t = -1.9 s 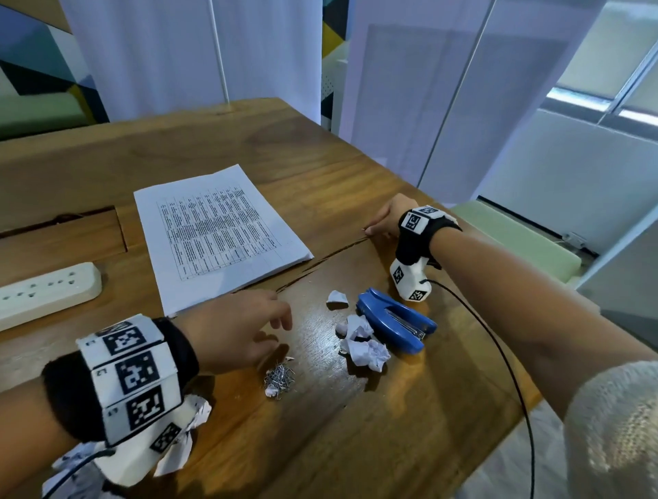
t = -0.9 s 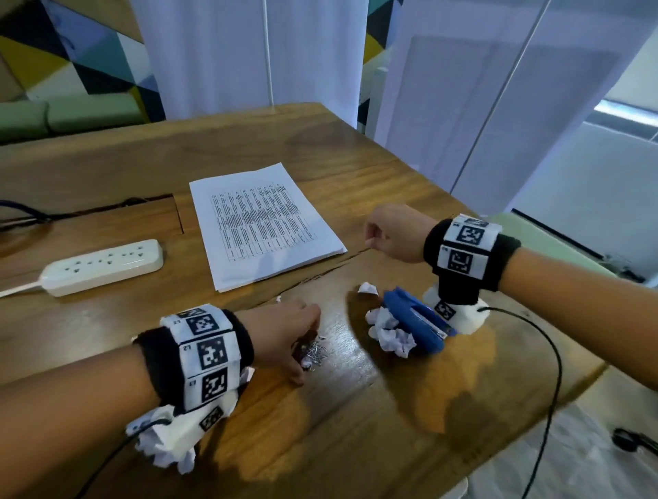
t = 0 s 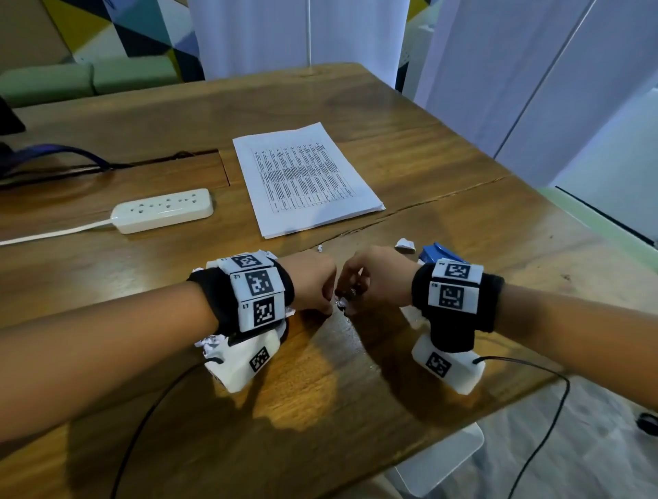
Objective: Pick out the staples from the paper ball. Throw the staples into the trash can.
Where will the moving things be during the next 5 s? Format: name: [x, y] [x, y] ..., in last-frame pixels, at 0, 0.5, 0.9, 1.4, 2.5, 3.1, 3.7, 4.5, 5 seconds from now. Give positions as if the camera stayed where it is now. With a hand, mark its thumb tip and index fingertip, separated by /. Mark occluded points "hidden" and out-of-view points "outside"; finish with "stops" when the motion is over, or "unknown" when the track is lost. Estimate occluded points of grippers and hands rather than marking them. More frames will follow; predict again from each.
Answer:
bunch of metal staples: [341, 305] [340, 306] [357, 293] [370, 290] [379, 288] [385, 293] [361, 289] hidden hidden
left hand: [339, 303]/[334, 293] [334, 306]/[332, 297] [345, 306]/[341, 290] [371, 310]/[364, 277] [378, 302]/[378, 277] [378, 288]/[374, 284] [389, 271]/[381, 270] [588, 477]/[577, 481] [469, 425]/[471, 432]
right hand: [342, 311]/[337, 288] [342, 303]/[344, 295] [369, 279]/[365, 273] [382, 273]/[380, 265] [393, 279]/[391, 273] [404, 291]/[400, 284] [450, 360]/[451, 354] [534, 447]/[542, 445] [467, 431]/[469, 430]

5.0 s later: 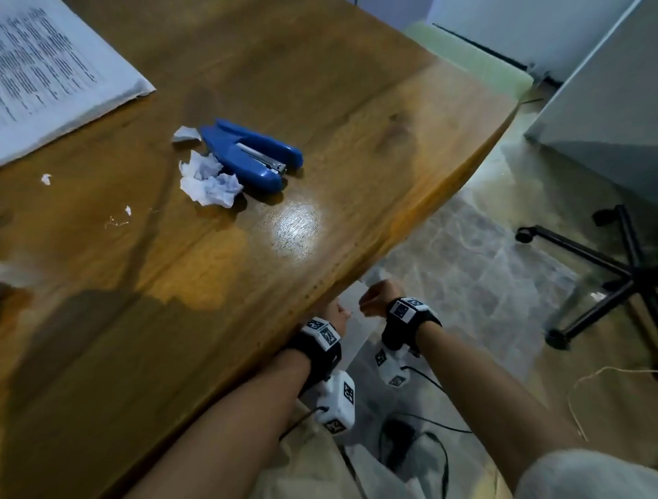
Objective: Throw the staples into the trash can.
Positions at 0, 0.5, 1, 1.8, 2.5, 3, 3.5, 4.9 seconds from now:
crumpled white paper ball: [209, 181] [209, 181] [209, 181] [209, 181] [209, 181] [209, 181] [217, 171] [241, 198]
left hand: [350, 309]/[345, 318] [332, 319]/[337, 322] [332, 320]/[341, 322] [354, 326]/[360, 309] [460, 307]/[464, 262] [107, 218]/[111, 182] [121, 231]/[121, 199] [80, 239]/[91, 230]
right hand: [359, 311]/[361, 309] [357, 311]/[355, 311] [357, 315]/[356, 313] [365, 316]/[358, 317] [431, 278]/[438, 284] [185, 191]/[174, 174] [208, 188]/[193, 174] [143, 232]/[115, 210]

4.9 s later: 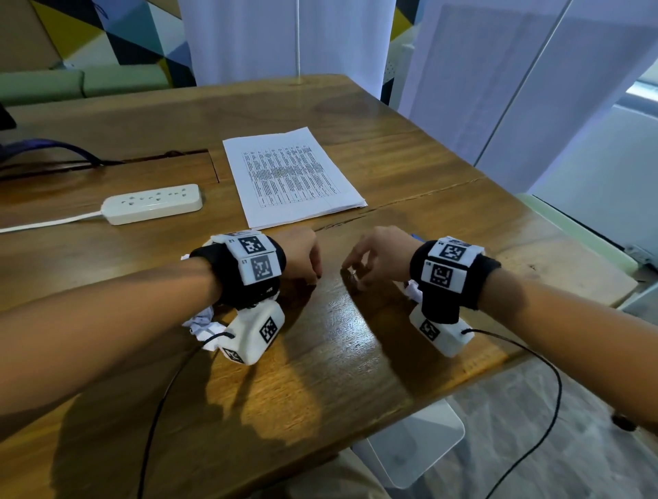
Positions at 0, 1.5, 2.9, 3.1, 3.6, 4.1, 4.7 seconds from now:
left hand: [318, 279]/[320, 275] [347, 274]/[354, 265] [365, 265]/[367, 259] [368, 270]/[368, 260] [349, 244]/[337, 251] [482, 284]/[475, 289] [548, 438]/[538, 427]
right hand: [357, 288]/[341, 269] [378, 261]/[383, 262] [390, 256]/[391, 257] [392, 258]/[393, 259] [414, 257]/[419, 259] [489, 371]/[493, 371] [494, 436]/[490, 423]

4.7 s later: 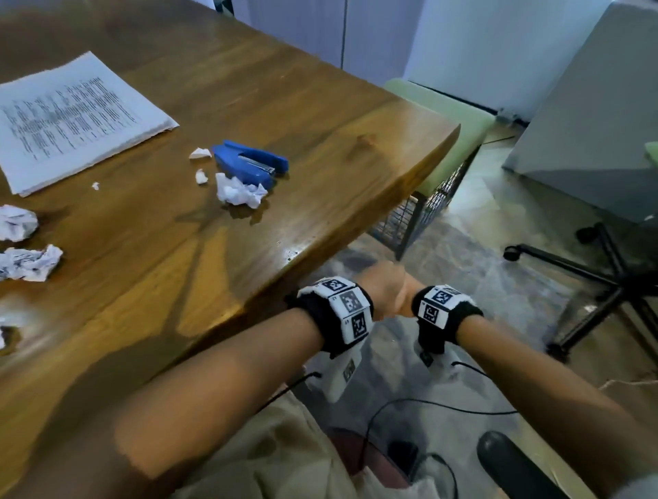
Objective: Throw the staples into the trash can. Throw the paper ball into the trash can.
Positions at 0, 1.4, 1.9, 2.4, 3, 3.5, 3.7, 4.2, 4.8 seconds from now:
crumpled white paper ball: [241, 191] [241, 191] [241, 191] [241, 191] [241, 191] [241, 191] [241, 191] [241, 191] [193, 166]
crumpled printed paper ball: [10, 264] [10, 264] [10, 264] [10, 264] [10, 264] [10, 264] [10, 264] [10, 264] outside
left hand: [400, 289]/[397, 284] [330, 326]/[333, 330] [325, 324]/[323, 327] [325, 322]/[322, 319] [382, 293]/[376, 272] [316, 201]/[302, 174] [153, 186]/[151, 166] outside outside
right hand: [378, 308]/[375, 298] [336, 346]/[341, 339] [337, 339]/[344, 332] [344, 327]/[343, 326] [375, 279]/[374, 277] [276, 196]/[283, 202] [201, 189]/[206, 196] [218, 187]/[210, 189] [175, 156]/[181, 156]

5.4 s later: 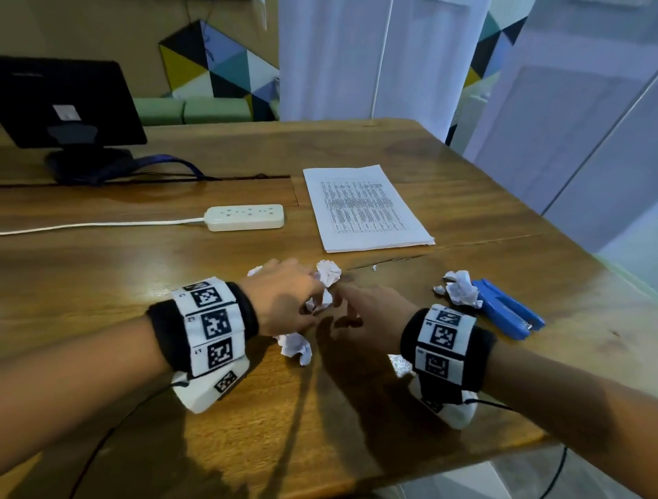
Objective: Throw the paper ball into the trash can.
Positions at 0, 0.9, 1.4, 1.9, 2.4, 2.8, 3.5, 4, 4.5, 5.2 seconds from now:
long crumpled white paper: [294, 346] [294, 346] [294, 346] [294, 346] [294, 346] [264, 339] [256, 342] stops
small crumpled white paper: [320, 300] [307, 291] stops
crumpled printed paper ball: [292, 280] [264, 273] stops
left hand: [325, 316]/[322, 301] [318, 350]/[316, 335] [337, 336]/[330, 327] [316, 317]/[319, 316] [297, 301]/[293, 294] [271, 325]/[291, 332] [294, 318]/[292, 321] [299, 314]/[299, 311] [298, 300]/[291, 301] [302, 305]/[292, 308]
right hand: [330, 333]/[333, 304] [343, 342]/[331, 327] [350, 329]/[341, 329] [342, 337]/[333, 327] [342, 334]/[341, 333] [340, 331]/[339, 331] [343, 320]/[349, 327] [343, 328]/[339, 327] [339, 331]/[338, 330] [354, 316]/[359, 321]

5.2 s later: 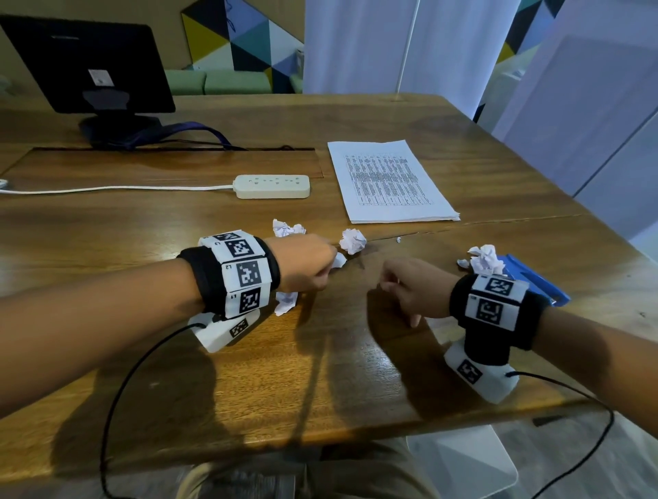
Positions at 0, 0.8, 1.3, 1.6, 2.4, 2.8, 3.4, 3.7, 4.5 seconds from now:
left hand: [330, 268]/[320, 271] [483, 316]/[474, 315] [620, 491]/[606, 490] [552, 496]/[542, 498] unknown
right hand: [380, 282]/[384, 287] [584, 419]/[585, 428] unknown

